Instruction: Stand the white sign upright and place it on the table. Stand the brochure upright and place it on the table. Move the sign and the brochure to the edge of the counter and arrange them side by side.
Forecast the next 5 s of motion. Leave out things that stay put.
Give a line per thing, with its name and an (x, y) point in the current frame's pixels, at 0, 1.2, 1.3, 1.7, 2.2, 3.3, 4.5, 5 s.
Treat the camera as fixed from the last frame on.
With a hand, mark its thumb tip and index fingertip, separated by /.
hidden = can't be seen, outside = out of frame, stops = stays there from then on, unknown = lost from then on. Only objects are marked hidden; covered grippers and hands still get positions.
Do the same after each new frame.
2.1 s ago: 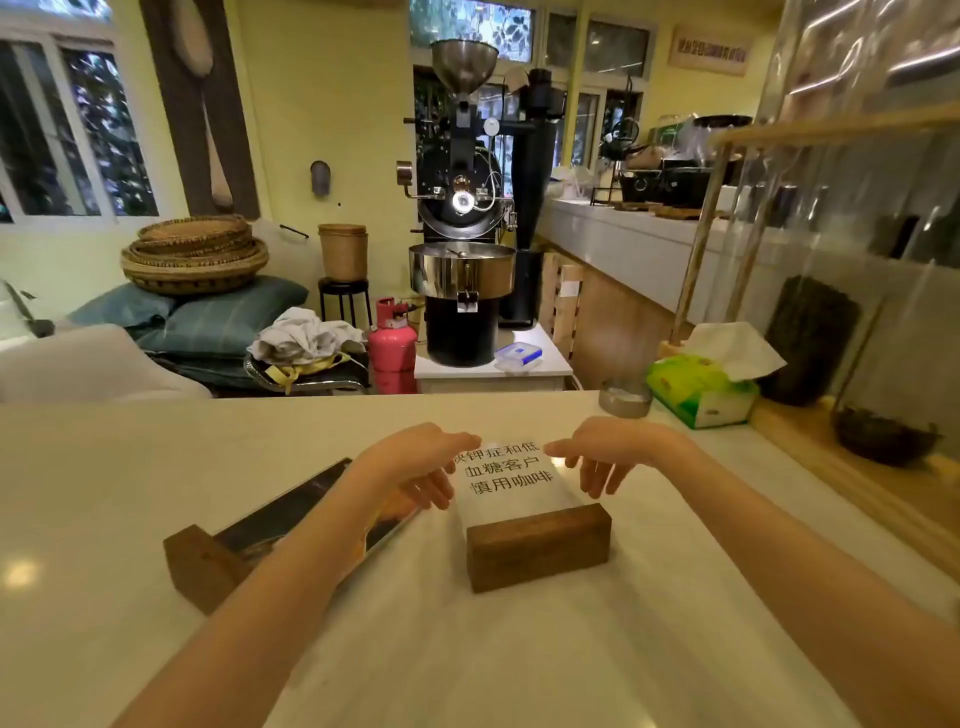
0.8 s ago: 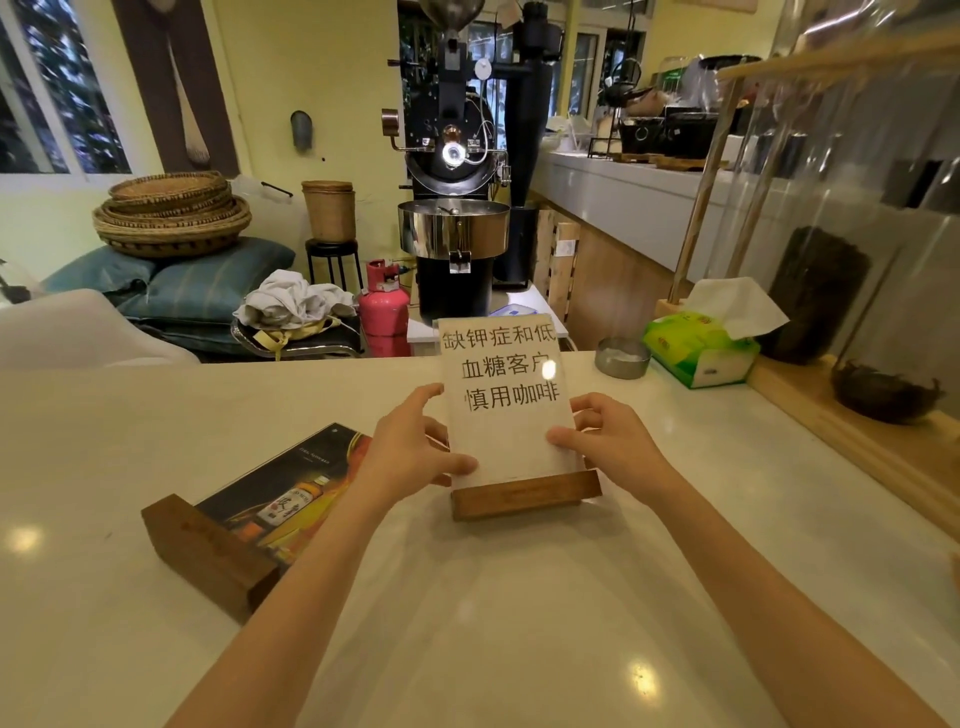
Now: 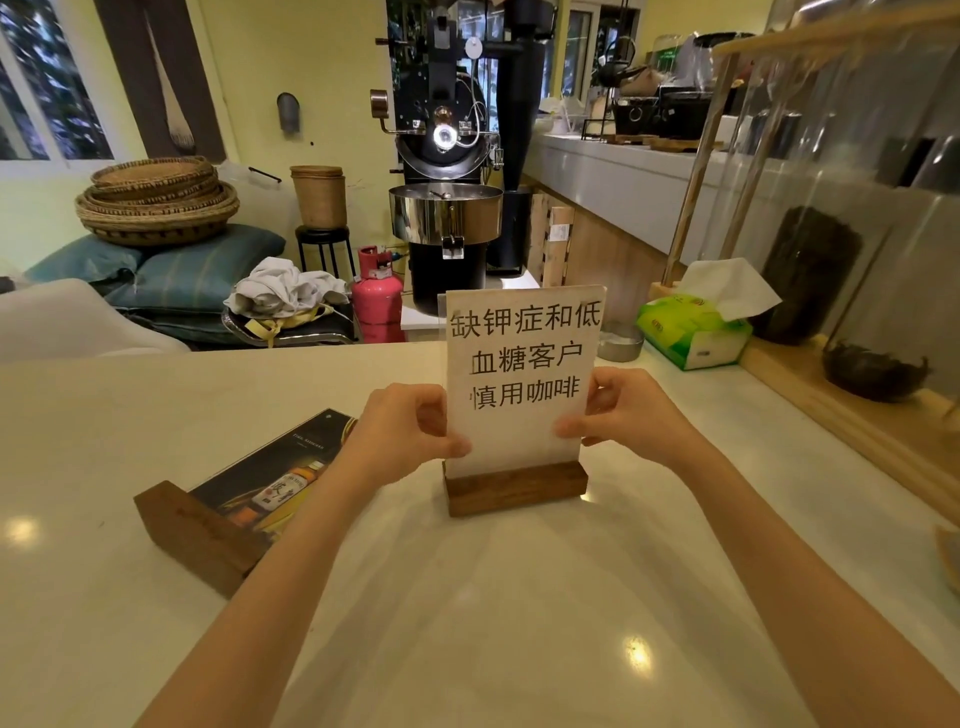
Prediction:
white sign with wooden base: (519, 398) (532, 405) (532, 405) (532, 405) (532, 405) (532, 405) (537, 400) (558, 402)
black and orange brochure with wooden base: (258, 500) (258, 500) (258, 500) (259, 500) (261, 500) (268, 441) (297, 442) (365, 424)
left hand: (470, 447)/(467, 411) (338, 434)/(353, 417) (299, 436)/(312, 423) (237, 465)/(253, 456) (248, 474)/(263, 465) (263, 450)/(238, 427) (315, 499)/(244, 398) (372, 476)/(310, 381)
right hand: (556, 432)/(559, 399) (379, 459)/(386, 466) (345, 475)/(348, 485) (335, 507)/(336, 517) (316, 512)/(322, 516) (357, 475)/(369, 444) (550, 447)/(574, 387) (589, 453)/(582, 406)

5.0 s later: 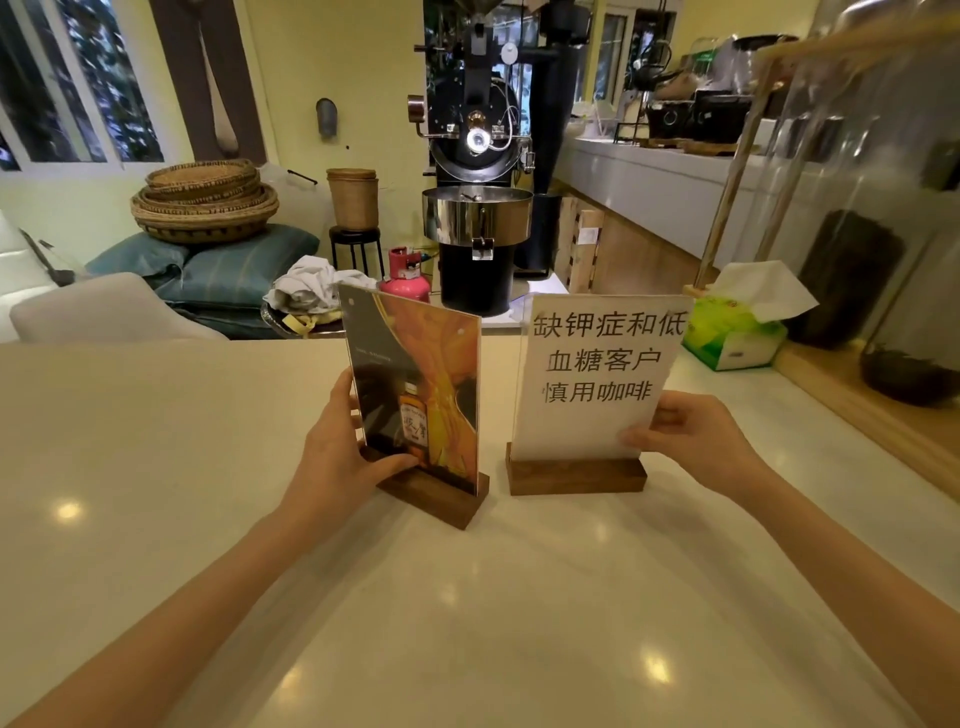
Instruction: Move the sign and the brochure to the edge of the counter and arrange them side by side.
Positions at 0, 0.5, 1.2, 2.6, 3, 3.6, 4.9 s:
white sign with wooden base: (594, 393) (751, 395) (888, 402) (955, 424) outside stops
black and orange brochure with wooden base: (418, 402) (588, 360) (747, 333) (815, 337) (832, 340) (839, 330) (863, 327)
left hand: (419, 454)/(365, 364) (582, 406)/(548, 327) (729, 383)/(704, 304) (792, 390)/(770, 303) (809, 385)/(781, 307) (801, 404)/(788, 393) (823, 411)/(806, 382)
right hand: (625, 441)/(619, 397) (783, 439)/(783, 403) (923, 448)/(941, 430) outside outside (891, 274)/(892, 282) (905, 276)/(901, 279)

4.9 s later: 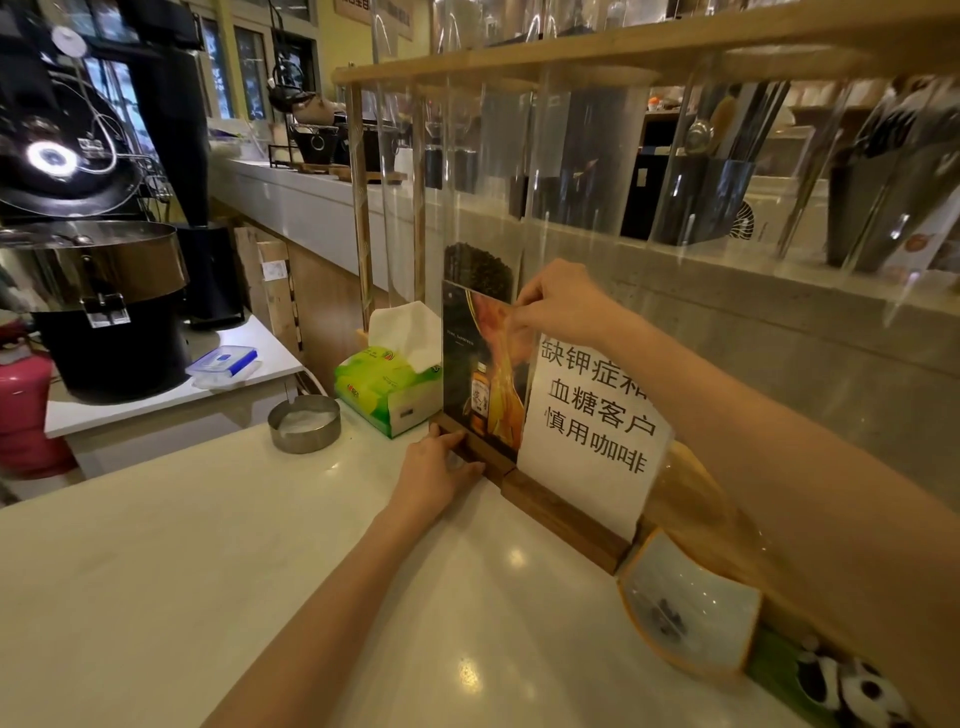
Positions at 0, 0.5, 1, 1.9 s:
left hand: (486, 465)/(469, 432) (492, 466)/(482, 450) (538, 495)/(537, 484) (540, 490)/(535, 487)
right hand: (503, 322)/(503, 322) (501, 321)/(520, 328) (572, 348)/(573, 341) (575, 345)/(580, 338)

